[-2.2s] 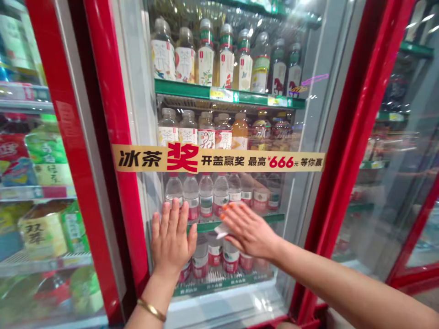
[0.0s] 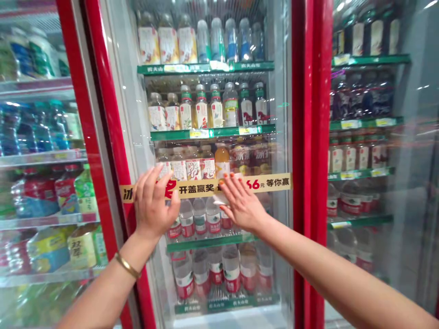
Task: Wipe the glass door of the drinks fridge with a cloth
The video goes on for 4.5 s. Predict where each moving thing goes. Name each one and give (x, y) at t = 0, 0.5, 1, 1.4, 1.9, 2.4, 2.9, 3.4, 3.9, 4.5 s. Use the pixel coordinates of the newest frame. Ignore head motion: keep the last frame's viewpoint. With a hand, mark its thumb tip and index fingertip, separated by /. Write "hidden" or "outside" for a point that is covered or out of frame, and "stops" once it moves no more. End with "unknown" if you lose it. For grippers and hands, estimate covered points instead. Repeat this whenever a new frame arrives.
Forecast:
white wiping cloth: (221, 196) (258, 150) (265, 117) (238, 131) (239, 166) (251, 176) (266, 166) (256, 168) (220, 167) (213, 171)
left hand: (173, 192)/(169, 172) (176, 148)/(165, 122) (176, 151)/(164, 123) (174, 156)/(165, 129) (177, 152)/(165, 127) (177, 161)/(169, 134) (187, 175)/(178, 147) (186, 188)/(176, 163) (178, 206)/(172, 184) (179, 203)/(172, 184)
right hand: (221, 199)/(222, 173) (245, 155)/(260, 127) (254, 128)/(278, 100) (233, 144)/(240, 110) (232, 177)/(239, 147) (244, 186)/(251, 156) (258, 170)/(280, 145) (245, 180)/(268, 157) (220, 181)/(233, 155) (210, 182)/(214, 150)

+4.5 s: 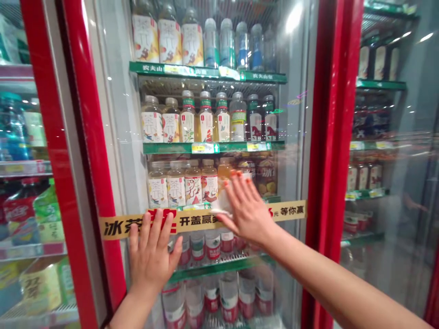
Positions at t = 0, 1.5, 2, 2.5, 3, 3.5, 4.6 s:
white wiping cloth: (223, 198) (134, 172) (208, 155) (248, 154) (263, 171) (243, 190) (174, 283)
left hand: (179, 234)/(172, 216) (191, 185)/(160, 145) (228, 200)/(223, 153) (257, 183)/(267, 153) (269, 199)/(285, 178) (263, 220)/(268, 196) (198, 281)/(187, 263)
right hand: (218, 209)/(226, 175) (257, 213)/(272, 186) (256, 213)/(271, 187) (258, 212)/(273, 188) (266, 218)/(288, 196) (273, 220)/(291, 199) (271, 248)/(276, 229)

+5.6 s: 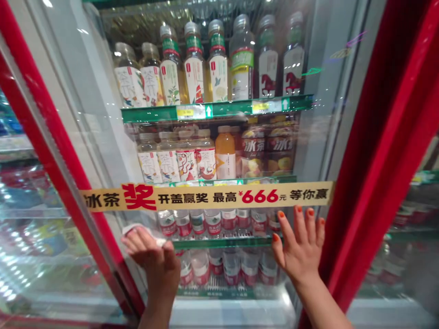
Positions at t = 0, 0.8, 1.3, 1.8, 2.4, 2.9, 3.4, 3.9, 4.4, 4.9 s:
white wiping cloth: hidden (200, 255) (203, 270) (177, 250) (148, 228) (150, 224) (180, 217) (141, 238) (138, 255) (174, 247)
right hand: (274, 234)/(281, 217) (261, 238)/(280, 217) (269, 234)/(279, 218) (271, 235)/(281, 218) (272, 237)/(281, 219) (272, 236)/(281, 219) (271, 236)/(281, 220) (274, 237)/(282, 220) (264, 265)/(273, 251) unknown

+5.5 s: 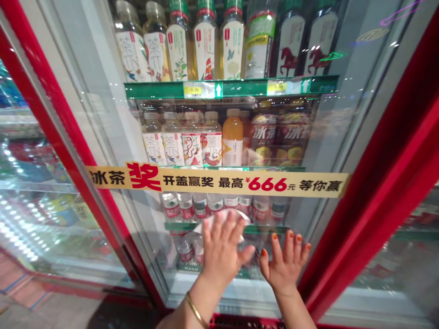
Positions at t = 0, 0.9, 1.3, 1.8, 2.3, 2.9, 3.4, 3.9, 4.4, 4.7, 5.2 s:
white wiping cloth: (221, 219) (217, 194) (272, 226) (235, 240) (270, 269) (290, 245) (250, 243) (242, 240) (247, 235) (312, 237) (307, 216)
left hand: (243, 243)/(234, 218) (246, 228)/(234, 197) (270, 309)/(256, 237) (198, 222)/(191, 209) stops
right hand: (265, 246)/(273, 236) (265, 245)/(278, 236) (251, 270)/(265, 241) (222, 256)/(246, 238) (238, 262)/(263, 252) (244, 256)/(275, 249) (230, 258)/(254, 242) (225, 257)/(245, 238) (231, 252)/(248, 233) (264, 245)/(297, 236) (260, 229)/(292, 216)

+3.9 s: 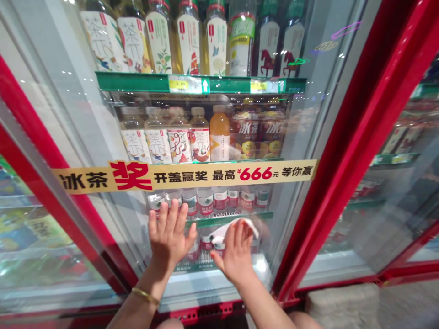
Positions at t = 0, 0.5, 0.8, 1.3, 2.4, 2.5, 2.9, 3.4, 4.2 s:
white wiping cloth: (234, 230) (238, 224) (292, 217) (288, 199) (215, 212) (206, 244) (180, 224) (165, 225) (301, 157)
left hand: (192, 221)/(186, 207) (193, 220)/(186, 206) (193, 221)/(185, 206) (193, 221)/(185, 207) (164, 247)/(150, 239) (166, 246)/(153, 238) (167, 248)/(153, 240) (165, 248)/(150, 241) (133, 229)/(98, 218)
right hand: (219, 249)/(237, 227) (224, 243)/(239, 222) (254, 231)/(281, 217) (250, 217)/(277, 201) (206, 236)/(214, 212) (198, 261)/(194, 237) (177, 249)/(175, 220) (157, 253)/(150, 223) (250, 183)/(283, 157)

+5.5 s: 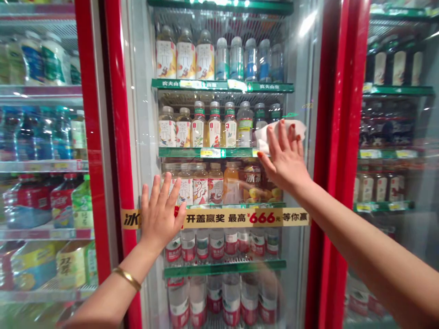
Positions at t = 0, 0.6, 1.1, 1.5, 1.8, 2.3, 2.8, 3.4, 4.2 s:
white wiping cloth: (280, 134) (209, 181) (179, 186) (157, 153) (171, 109) (258, 181) (255, 240) (266, 282) (270, 258)
left hand: (184, 203)/(179, 181) (183, 203)/(172, 181) (188, 214)/(155, 186) (185, 209)/(164, 183) (184, 211)/(162, 187) (186, 204)/(180, 182) (184, 214)/(183, 194) (188, 258)/(187, 241) (187, 258)/(187, 242)
right hand: (249, 169)/(258, 138) (209, 214)/(201, 179) (183, 211)/(168, 190) (158, 165)/(145, 152) (155, 143)/(148, 124) (246, 208)/(252, 176) (247, 259)/(250, 230) (238, 296)/(256, 270) (232, 283)/(264, 256)

